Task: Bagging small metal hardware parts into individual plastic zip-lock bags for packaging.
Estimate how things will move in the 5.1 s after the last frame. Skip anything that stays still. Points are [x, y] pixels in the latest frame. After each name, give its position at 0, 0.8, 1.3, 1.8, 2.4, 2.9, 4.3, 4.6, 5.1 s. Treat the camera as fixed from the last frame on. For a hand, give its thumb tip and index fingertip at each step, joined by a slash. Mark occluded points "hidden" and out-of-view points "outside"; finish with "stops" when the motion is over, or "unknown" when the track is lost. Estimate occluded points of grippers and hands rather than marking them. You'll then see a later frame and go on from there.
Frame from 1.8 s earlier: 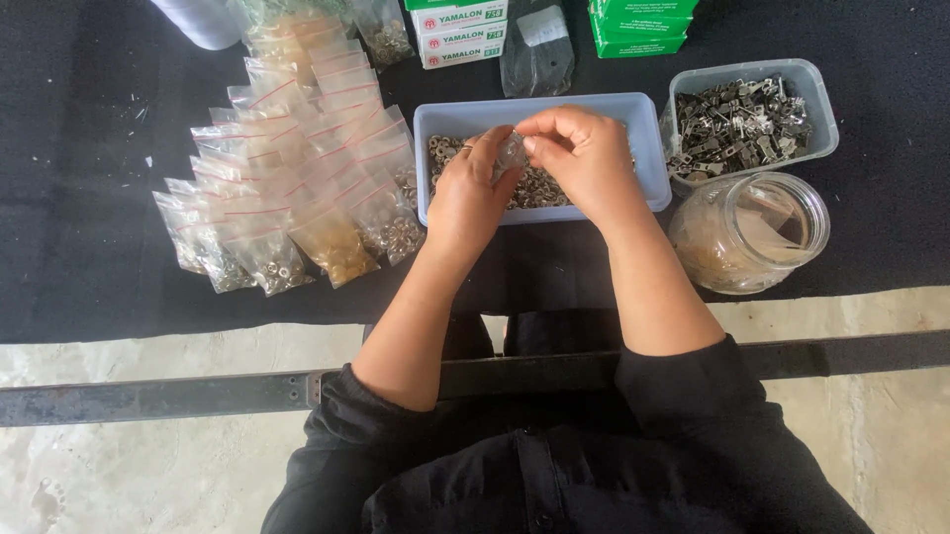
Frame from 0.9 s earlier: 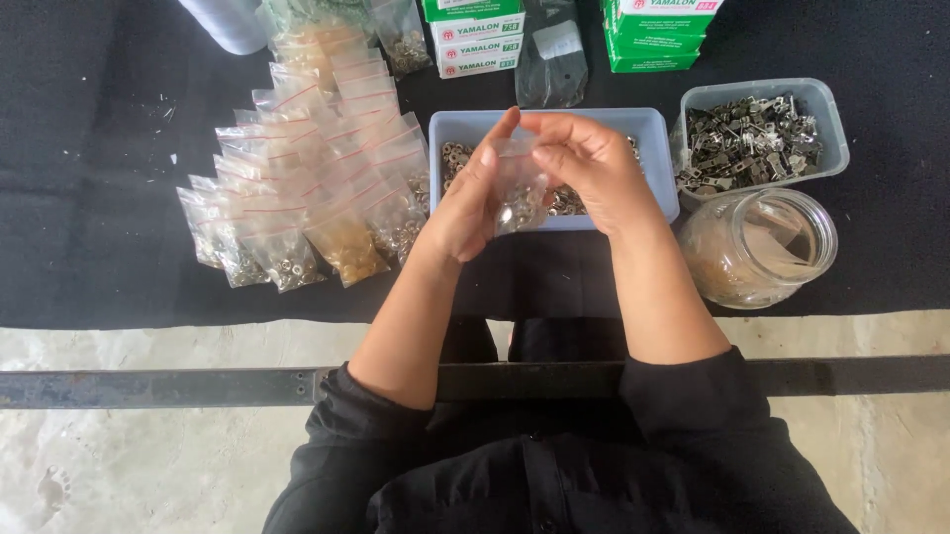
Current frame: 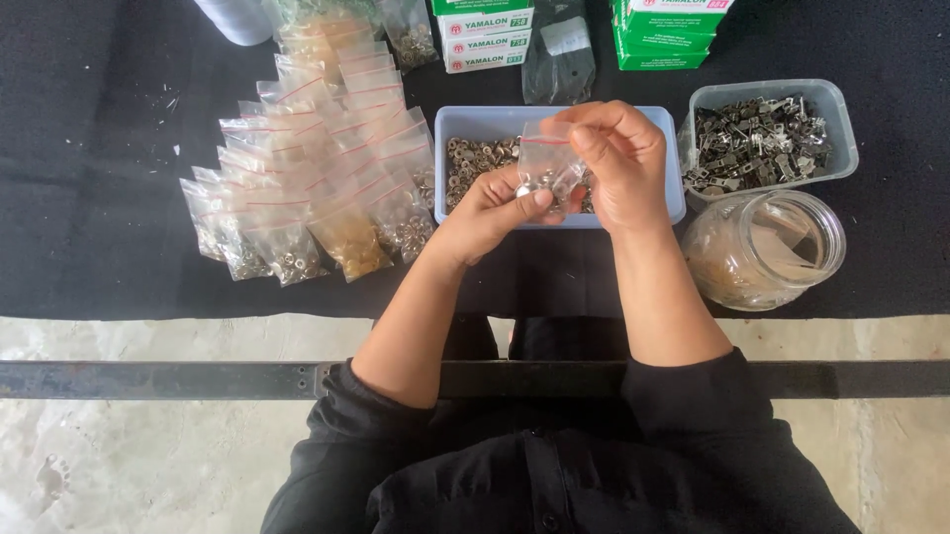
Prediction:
small clear zip-lock bag of metal parts: [549, 168] [553, 166] [550, 168] [550, 139] [520, 120] [533, 131] [491, 339] [160, 265] [215, 47]
left hand: [548, 197]/[571, 185] [541, 187]/[568, 156] [532, 173]/[569, 179] [548, 195]/[555, 173] [525, 167]/[530, 125] [517, 163]/[523, 151] [470, 329]/[473, 324] [184, 242]/[209, 246] [197, 73]/[210, 53]
right hand: [575, 130]/[572, 132] [579, 128]/[576, 133] [596, 120]/[577, 126] [571, 126]/[561, 108] [537, 153]/[531, 135] [528, 133]/[541, 153] [525, 328]/[529, 327] [592, 325]/[593, 311] [587, 317]/[583, 296]

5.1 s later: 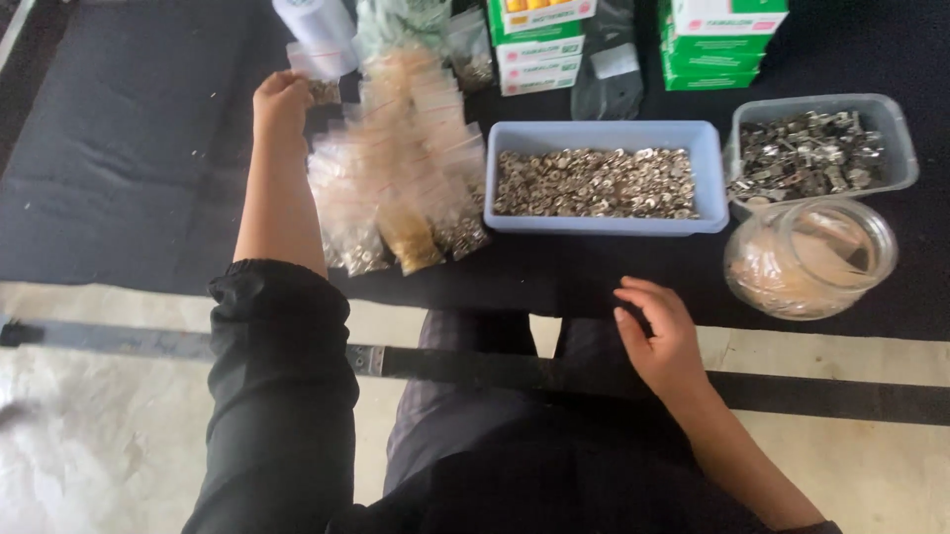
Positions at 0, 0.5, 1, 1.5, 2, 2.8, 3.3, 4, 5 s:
small clear zip-lock bag of metal parts: [316, 73] [343, 96] [345, 76] stops
small clear zip-lock bag with red seal: hidden hidden hidden hidden hidden [590, 179] [596, 137] [578, 156] [566, 147]
yellowish empty zip-lock bags: hidden hidden hidden hidden hidden [622, 160] [940, 206] hidden hidden
left hand: [299, 94]/[310, 79] [328, 103]/[353, 95] [325, 47]/[322, 49] [545, 128]/[516, 82] [554, 164]/[558, 132] [560, 176]/[583, 156] [549, 160]/[553, 162] [563, 152]/[556, 97] [575, 150]/[558, 156]
right hand: [620, 311]/[617, 292] [614, 312]/[606, 296] [616, 314]/[610, 298] [732, 299]/[704, 284] [843, 253]/[844, 276] [667, 139]/[648, 146] outside [585, 144]/[587, 137] [590, 153]/[582, 141]

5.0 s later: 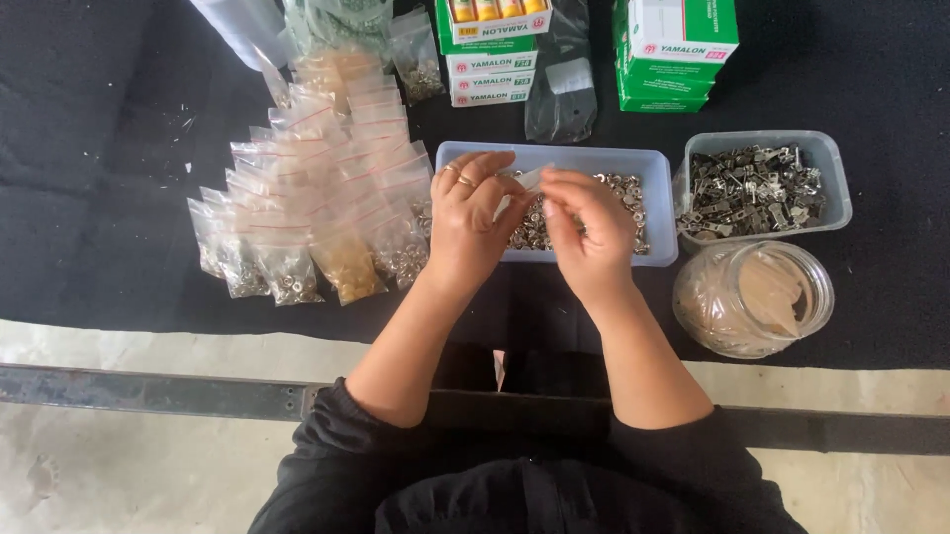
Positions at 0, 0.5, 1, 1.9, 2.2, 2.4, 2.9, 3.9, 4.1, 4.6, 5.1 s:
small clear zip-lock bag with red seal: [522, 187] [521, 210] [507, 228] [478, 183] [460, 168] [467, 164] [495, 180] [513, 191] stops
left hand: [532, 188]/[514, 193] [546, 213]/[529, 201] [530, 252]/[543, 201] [507, 203]/[496, 157] [479, 179]/[468, 134] [487, 180]/[474, 135] [527, 206]/[507, 151] [535, 225]/[516, 171] [529, 222]/[509, 167] [526, 222]/[516, 174] [529, 223]/[515, 177]
right hand: [549, 197]/[540, 184] [533, 201]/[548, 202] [507, 239]/[518, 228] [575, 185]/[564, 183] [534, 226]/[534, 178] [511, 245]/[501, 185] [532, 242]/[531, 203] [564, 181]/[561, 156] [559, 192]/[554, 163] [548, 203]/[543, 172] [540, 196]/[535, 172]

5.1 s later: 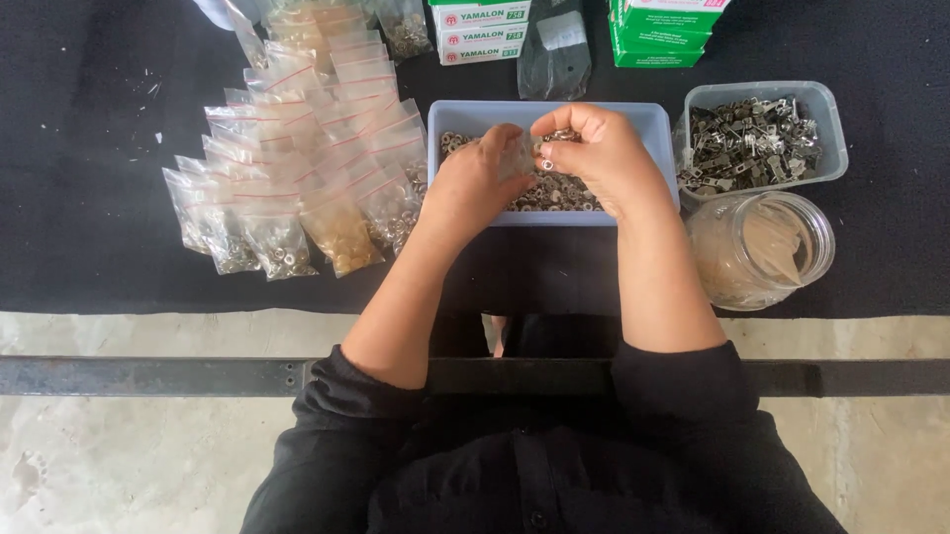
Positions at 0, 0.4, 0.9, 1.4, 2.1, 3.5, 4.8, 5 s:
small clear zip-lock bag with red seal: [515, 156] [516, 155] [515, 156] [516, 155] [515, 156] [516, 153] [483, 120] [480, 117]
left hand: [530, 185]/[515, 136] [529, 186]/[516, 135] [526, 185]/[515, 135] [527, 184]/[515, 137] [528, 181]/[515, 136] [525, 180]/[513, 133] [510, 133]/[478, 94] [504, 129]/[477, 92]
right hand: [542, 155]/[535, 130] [541, 152]/[534, 130] [543, 150]/[534, 131] [540, 151]/[536, 134] [540, 153]/[533, 135] [540, 127]/[521, 112] [518, 202]/[487, 144] [513, 209]/[481, 177]

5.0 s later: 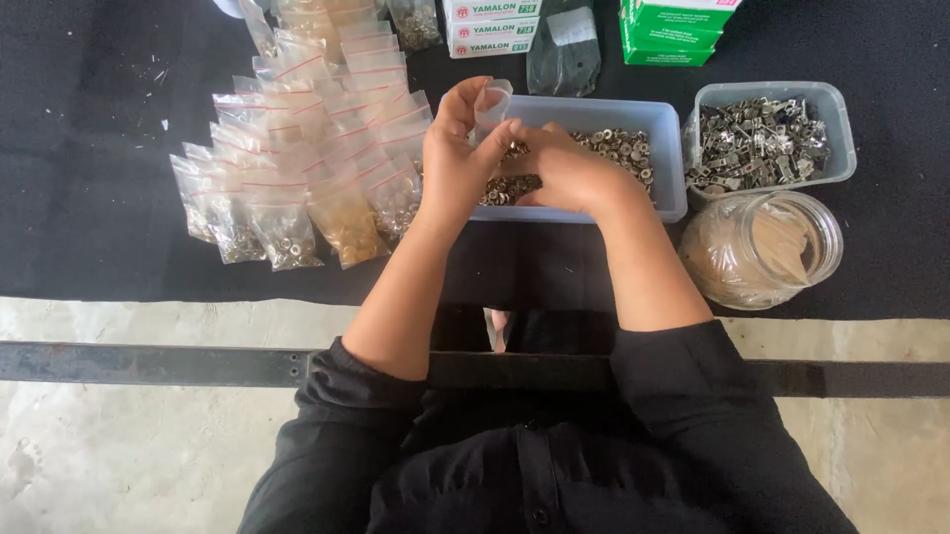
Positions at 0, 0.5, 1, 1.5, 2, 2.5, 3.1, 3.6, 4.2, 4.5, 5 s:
small clear zip-lock bag with red seal: [490, 111] [496, 116] [503, 124] [521, 151] stops
handful of small silver metal parts: hidden hidden hidden [558, 149] [548, 137] [553, 136] [547, 137] [553, 134] [555, 125] [551, 130] [554, 133]
left hand: [513, 124]/[487, 86] [519, 129]/[492, 88] [531, 140]/[502, 99] [537, 172]/[522, 125] stops
right hand: [519, 205]/[488, 173] [567, 204]/[555, 164] [568, 177]/[553, 173] [561, 149]/[562, 129] [545, 142]/[544, 117] [547, 141]/[546, 120] [544, 142]/[534, 122] [544, 143]/[533, 124] [548, 117]/[540, 103] [554, 146]/[537, 116] [551, 141]/[532, 123]

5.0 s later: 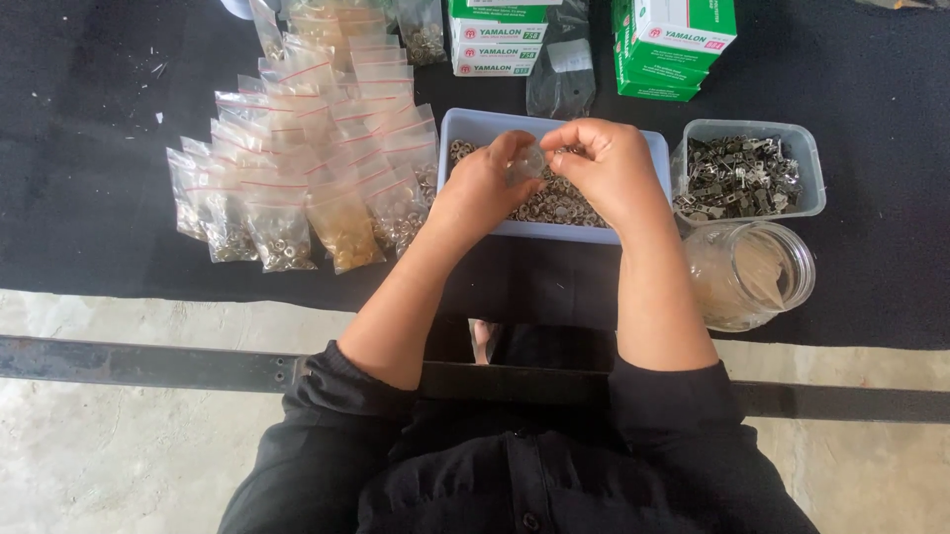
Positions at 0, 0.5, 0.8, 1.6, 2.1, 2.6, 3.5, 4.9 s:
small clear zip-lock bag with red seal: [524, 165] [524, 164] [525, 164] [523, 163] [513, 158] [540, 161] [553, 146] [561, 128]
left hand: [537, 189]/[527, 143] [535, 189]/[526, 144] [535, 189]/[527, 143] [537, 189]/[526, 143] [517, 140]/[526, 106] [511, 137]/[535, 101] [549, 170]/[556, 137] [526, 140]/[544, 132]
right hand: [558, 158]/[540, 140] [553, 158]/[539, 140] [552, 155]/[539, 144] [560, 150]/[525, 129] [576, 126]/[564, 109] [539, 152]/[549, 156] [589, 117]/[574, 117] [584, 109]/[578, 129]

